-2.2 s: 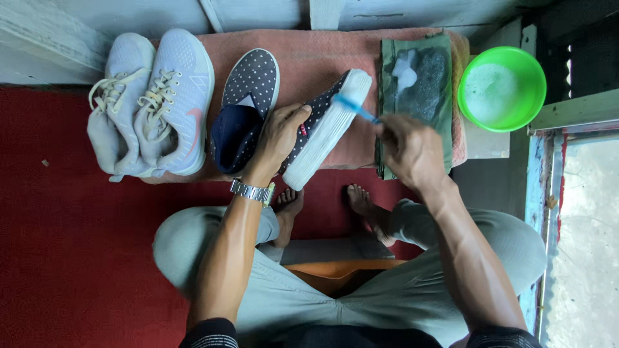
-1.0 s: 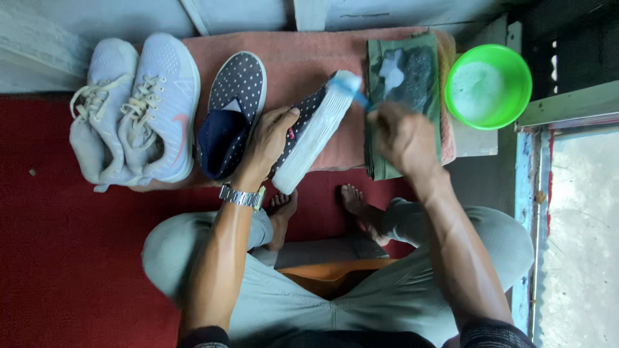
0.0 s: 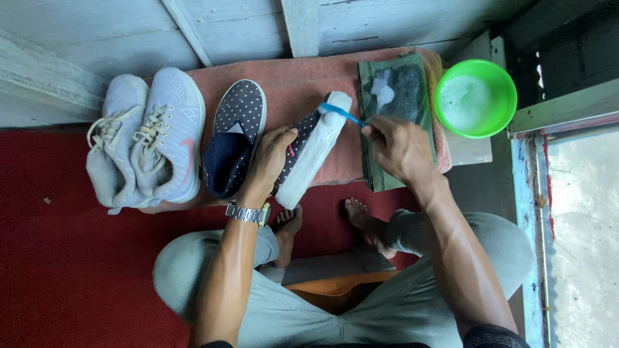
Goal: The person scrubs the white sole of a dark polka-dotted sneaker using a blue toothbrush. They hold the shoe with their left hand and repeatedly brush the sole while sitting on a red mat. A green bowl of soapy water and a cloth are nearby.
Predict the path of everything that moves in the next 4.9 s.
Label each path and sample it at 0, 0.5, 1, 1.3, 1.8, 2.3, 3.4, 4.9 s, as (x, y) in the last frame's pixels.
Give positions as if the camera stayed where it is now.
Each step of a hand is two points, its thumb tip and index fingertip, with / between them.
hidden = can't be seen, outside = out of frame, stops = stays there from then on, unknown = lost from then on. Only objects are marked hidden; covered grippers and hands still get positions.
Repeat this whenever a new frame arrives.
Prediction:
dark polka-dotted sneaker: (308, 148) (304, 143) (308, 146) (306, 151) (304, 148) (306, 147) (315, 136) (301, 143)
blue toothbrush: (353, 119) (359, 105) (361, 105) (360, 108) (366, 109) (368, 105) (385, 94) (354, 109)
left hand: (297, 129)/(290, 146) (298, 123)/(298, 133) (273, 105)/(285, 111) (253, 108)/(272, 112) (267, 107)/(278, 108) (293, 124)/(286, 114) (298, 130)/(302, 139) (291, 126)/(293, 135)
right hand: (369, 129)/(368, 133) (372, 118)/(374, 123) (374, 119)/(376, 129) (374, 123)/(385, 136) (377, 122)/(379, 120) (379, 117)/(381, 119) (401, 100)/(406, 124) (367, 118)/(377, 135)

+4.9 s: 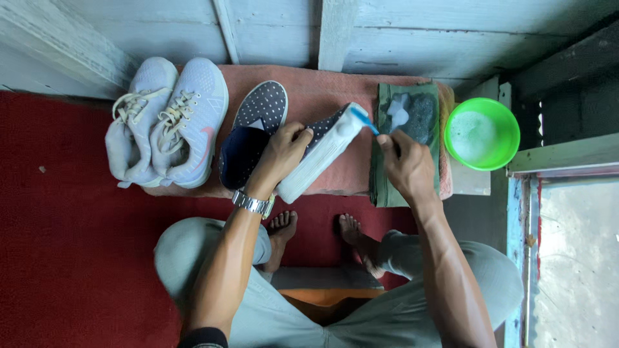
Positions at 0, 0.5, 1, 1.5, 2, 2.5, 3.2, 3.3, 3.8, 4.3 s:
blue toothbrush: (371, 127) (364, 140) (370, 131) (368, 133) (358, 140) (354, 141) (359, 138) (367, 132) (360, 138) (352, 145)
left hand: (311, 133)/(309, 142) (299, 139)/(305, 147) stops
right hand: (383, 136)/(389, 154) (373, 149)/(377, 162) (380, 142)/(385, 153) (377, 142)/(382, 153) (368, 151)/(375, 158) (365, 155)/(370, 160) (369, 151)/(375, 155) (377, 143)/(381, 152) (370, 151)/(374, 153) (360, 155)/(367, 162)

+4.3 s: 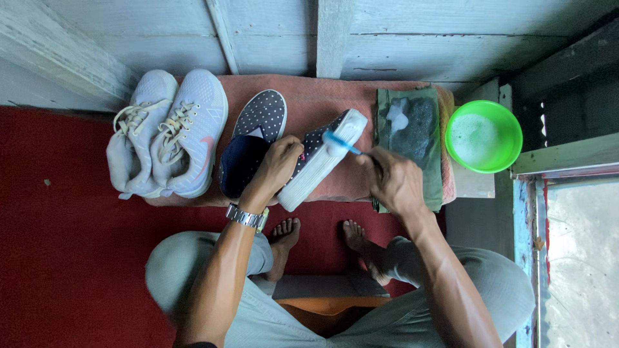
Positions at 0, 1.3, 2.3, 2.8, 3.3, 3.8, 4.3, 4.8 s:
blue toothbrush: (352, 149) (364, 145) (356, 149) (365, 139) (353, 151) (364, 141) (356, 147) (354, 148)
right hand: (360, 159)/(367, 166) (373, 159)/(383, 167) (366, 160)/(375, 167) (376, 150)/(381, 159) (362, 162)/(371, 166) (371, 156)/(378, 161) (365, 162)/(372, 166) (366, 160)/(371, 165)

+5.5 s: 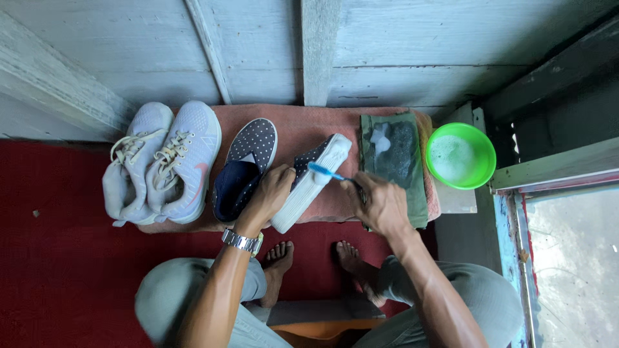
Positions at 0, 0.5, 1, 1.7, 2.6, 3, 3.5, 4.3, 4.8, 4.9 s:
blue toothbrush: (338, 177) (346, 166) (338, 173) (343, 168) (338, 175) (337, 174) (346, 166) (337, 175) (340, 170) (348, 165)
right hand: (348, 186)/(354, 189) (357, 179)/(362, 182) (351, 189)/(357, 186) (356, 177)/(361, 182) (347, 186)/(353, 187) (345, 184)/(353, 185) (358, 177)/(364, 185) (348, 186)/(353, 190) (351, 183)/(358, 184) (358, 177)/(364, 182)

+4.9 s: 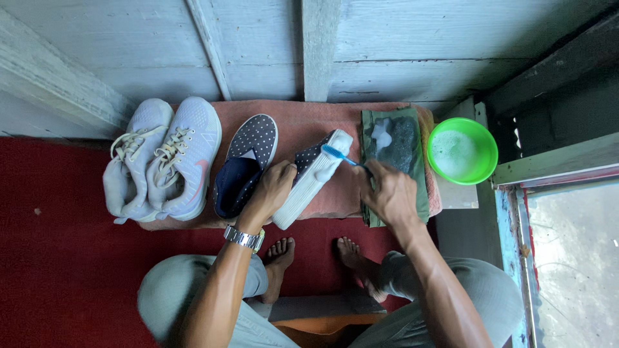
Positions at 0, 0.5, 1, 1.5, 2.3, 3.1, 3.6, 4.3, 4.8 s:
blue toothbrush: (349, 160) (334, 175) (344, 164) (340, 169) (334, 174) (344, 163) (334, 174) (334, 172) (341, 166)
right hand: (360, 172)/(365, 177) (345, 186)/(352, 187) (355, 177)/(362, 179) (350, 181)/(354, 183) (348, 184)/(354, 185) (358, 177)/(361, 177) (346, 185)/(352, 186) (347, 189)/(349, 185) (354, 181)/(359, 180)

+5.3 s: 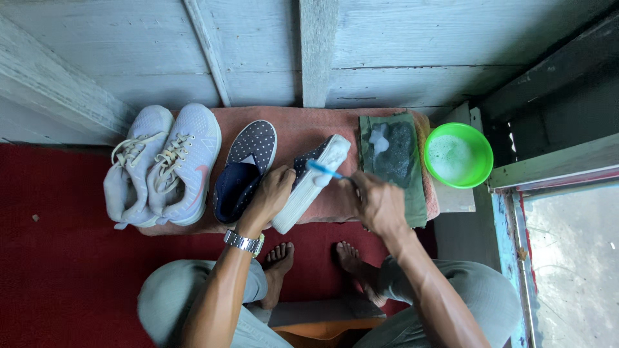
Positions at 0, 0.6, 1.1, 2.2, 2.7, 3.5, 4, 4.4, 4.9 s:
blue toothbrush: (336, 175) (342, 170) (330, 182) (330, 179) (342, 169) (335, 174) (325, 186) (333, 177) (343, 168)
right hand: (349, 187)/(351, 188) (357, 182)/(362, 184) (342, 192)/(345, 192) (345, 190)/(350, 192) (355, 182)/(359, 183) (349, 183)/(353, 189) (338, 197)/(343, 195) (347, 190)/(352, 190) (358, 180)/(360, 179)

